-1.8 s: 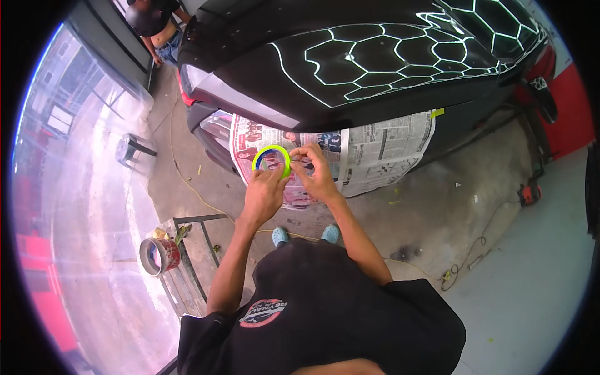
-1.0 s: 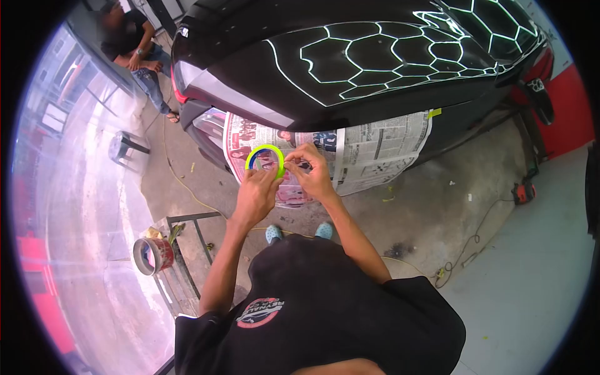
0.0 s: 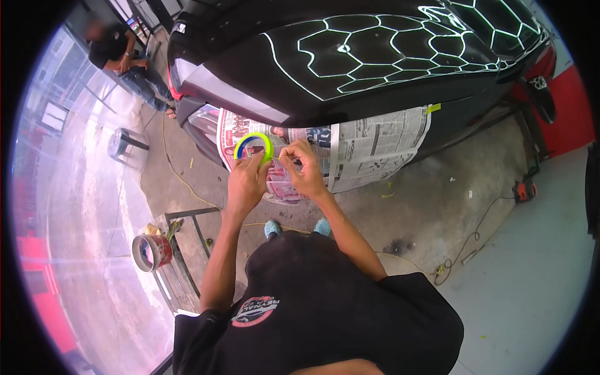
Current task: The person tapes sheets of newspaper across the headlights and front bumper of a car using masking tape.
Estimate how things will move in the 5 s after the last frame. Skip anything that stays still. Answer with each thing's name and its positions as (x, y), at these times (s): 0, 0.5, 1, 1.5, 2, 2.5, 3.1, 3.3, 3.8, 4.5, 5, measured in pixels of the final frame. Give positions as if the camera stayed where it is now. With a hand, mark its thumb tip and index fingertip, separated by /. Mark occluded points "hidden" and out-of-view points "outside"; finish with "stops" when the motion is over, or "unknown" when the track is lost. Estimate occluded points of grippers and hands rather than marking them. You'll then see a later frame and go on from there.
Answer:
neon yellow masking tape roll: (254, 150) (252, 149) (210, 152) (211, 149) (214, 150) (217, 148) (218, 148) (218, 148) (218, 148) (223, 147) (230, 164)
short piece of yellow tape: hidden (273, 161) (274, 153) (283, 147) (249, 130) (219, 116) stops
left hand: (267, 166)/(264, 155) (265, 161)/(264, 151) (231, 149)/(215, 146) (247, 142)/(218, 130) (244, 142)/(215, 135) (245, 143)/(215, 134) (244, 143)/(216, 134) (246, 143)/(216, 133) (246, 143)/(217, 134) (247, 147)/(225, 141) (224, 169)/(233, 172)
right hand: (280, 159)/(285, 158) (277, 162)/(284, 159) (277, 156)/(284, 155) (281, 151)/(285, 150) (213, 118)/(211, 111) (206, 115)/(207, 110) (213, 117)/(208, 112) (214, 116)/(195, 104) (213, 110)/(208, 106) (224, 132)/(215, 122) (239, 176)/(225, 157)

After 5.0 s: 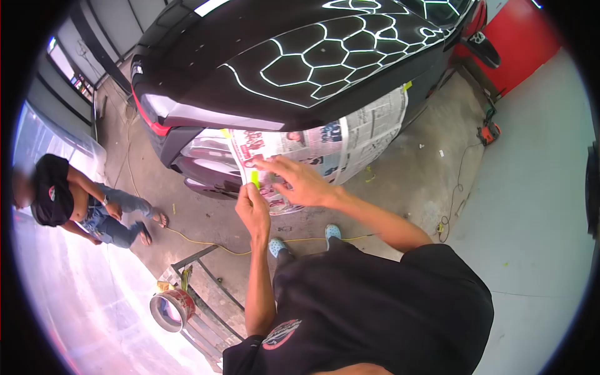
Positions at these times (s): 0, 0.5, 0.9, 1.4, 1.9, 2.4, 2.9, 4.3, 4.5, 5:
neon yellow masking tape roll: (255, 180) (354, 185) (358, 192) (347, 194) (337, 200) (334, 199) (354, 176) (357, 137) (356, 135) (352, 135)
left hand: (252, 186)/(259, 187) (360, 194)/(359, 180) (372, 203)/(363, 186) (362, 202)/(352, 186) (354, 203)/(344, 190) (348, 205)/(341, 196) (366, 188)/(358, 175) (362, 149)/(356, 137) (362, 146)/(354, 134) (359, 145)/(350, 134)
right hand: (277, 185)/(260, 169) (370, 174)/(365, 167) (380, 192)/(380, 183) (368, 191)/(371, 185) (356, 193)/(356, 187) (352, 198)/(352, 191) (365, 169)/(365, 165) (352, 123)/(362, 101) (350, 121)/(362, 103) (348, 119)/(366, 101)

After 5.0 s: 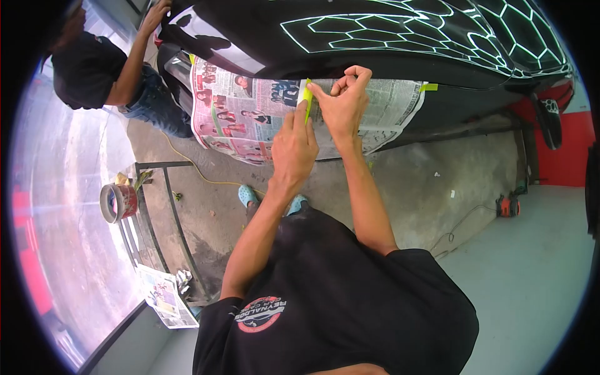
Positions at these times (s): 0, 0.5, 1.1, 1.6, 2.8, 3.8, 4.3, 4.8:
neon yellow masking tape roll: (307, 105) (301, 119) hidden hidden (297, 131) (292, 147) (290, 150) (291, 162)
left hand: (309, 121)/(304, 102) (307, 128)/(304, 103) (307, 123)/(306, 101) (306, 124)/(307, 117) (304, 141)/(303, 123) (296, 156)/(296, 133) (296, 154)/(296, 132) (292, 166)/(285, 149)
right hand: (313, 84)/(346, 72) (312, 83)/(342, 75) (309, 85)/(332, 75) (311, 82)/(343, 68) (302, 100)/(335, 76) (295, 116)/(333, 82) (297, 126)/(321, 99) (293, 132)/(319, 99)

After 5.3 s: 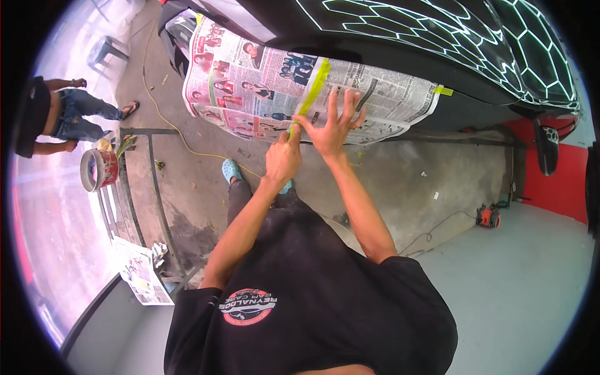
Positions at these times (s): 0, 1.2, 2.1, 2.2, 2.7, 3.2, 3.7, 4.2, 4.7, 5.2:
neon yellow masking tape roll: (291, 134) hidden (297, 156) (288, 175) (285, 156) (234, 219) (196, 247) (166, 276) (141, 275) (136, 274)
left hand: (295, 144)/(297, 125) (289, 132)/(285, 139) (280, 140)/(287, 148) (279, 154)/(282, 161) (283, 140)/(289, 137) (229, 206)/(232, 204) (189, 235)/(193, 233) (156, 280)/(160, 276) (141, 259)/(140, 264) (136, 265)/(139, 269)
right hand: (294, 118)/(331, 92) (291, 131)/(307, 108) (289, 131)/(303, 108) (289, 131)/(303, 107) (290, 130)/(305, 105) (281, 124)/(320, 88) (266, 105)/(314, 61) (207, 220)/(206, 209) (189, 199)/(195, 193) (218, 246)/(221, 244)

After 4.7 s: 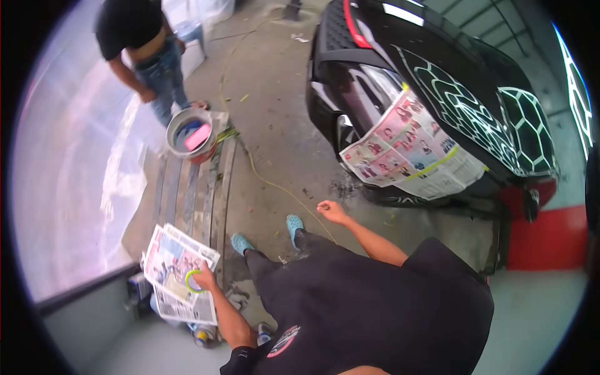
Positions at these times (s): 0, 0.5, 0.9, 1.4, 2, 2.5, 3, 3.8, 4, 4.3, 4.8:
neon yellow masking tape roll: (195, 280) (185, 278) (150, 244) (246, 143) (282, 85) (285, 54) (320, 91) (327, 60) (302, 36) (303, 9) (354, 19)
newspaper sheet with crossword puzzles: (176, 262) (173, 264) (146, 238) (267, 166) (315, 117) (313, 86) (325, 129) (353, 106) (360, 99) (360, 83) (357, 78)
left hand: (204, 261)/(197, 267) (191, 266)/(190, 273) (162, 239)/(164, 241) (273, 137)/(269, 133) (297, 74)/(294, 78) (295, 43)/(294, 49) (337, 103)/(330, 94) (338, 76)/(341, 61) (314, 49)/(312, 40) (317, 21)/(307, 22) (358, 41)/(362, 34)
right hand: (317, 208)/(318, 206) (316, 261)/(316, 261) (237, 236)/(236, 217) (299, 206)/(299, 194) (359, 178)/(362, 164) (328, 117)/(333, 109) (333, 103)/(334, 108) (381, 107)/(387, 114) (414, 112)/(411, 118) (410, 139)/(410, 136) (377, 86)/(376, 84)

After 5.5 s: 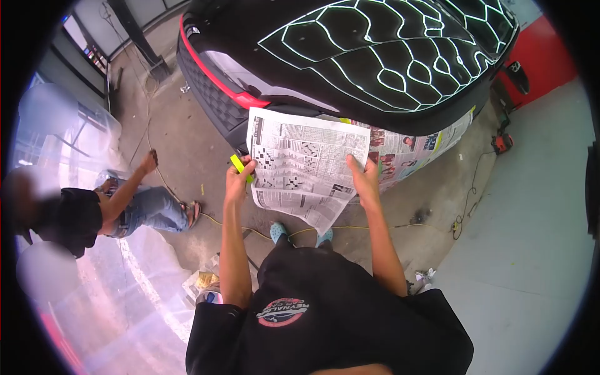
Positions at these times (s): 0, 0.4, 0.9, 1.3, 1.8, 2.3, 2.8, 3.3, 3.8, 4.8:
neon yellow masking tape roll: (241, 168) (239, 156) (233, 148) (232, 142) (235, 135) (239, 131) (237, 132) (238, 131) (242, 125) (249, 116)
newspaper sheet with crossword puzzles: (305, 167) (310, 164) (310, 155) (310, 152) (312, 157) (310, 156) (310, 155) (308, 156) (305, 161) (311, 166)
left hand: (252, 162)/(252, 160) (251, 146)/(251, 148) (247, 141)/(247, 143) (248, 136)/(250, 139) (251, 129)/(253, 134) (256, 127)/(257, 133) (252, 126)/(254, 130) (255, 125)/(258, 127) (259, 118)/(259, 123) (262, 104)/(260, 112)
right hand: (348, 157)/(347, 154) (350, 151)/(351, 150) (360, 146)/(355, 155) (362, 146)/(357, 155) (366, 144)/(360, 151) (372, 146)/(363, 152) (368, 144)/(359, 154) (370, 139)/(362, 143) (371, 140)/(369, 141) (373, 137)/(376, 137)

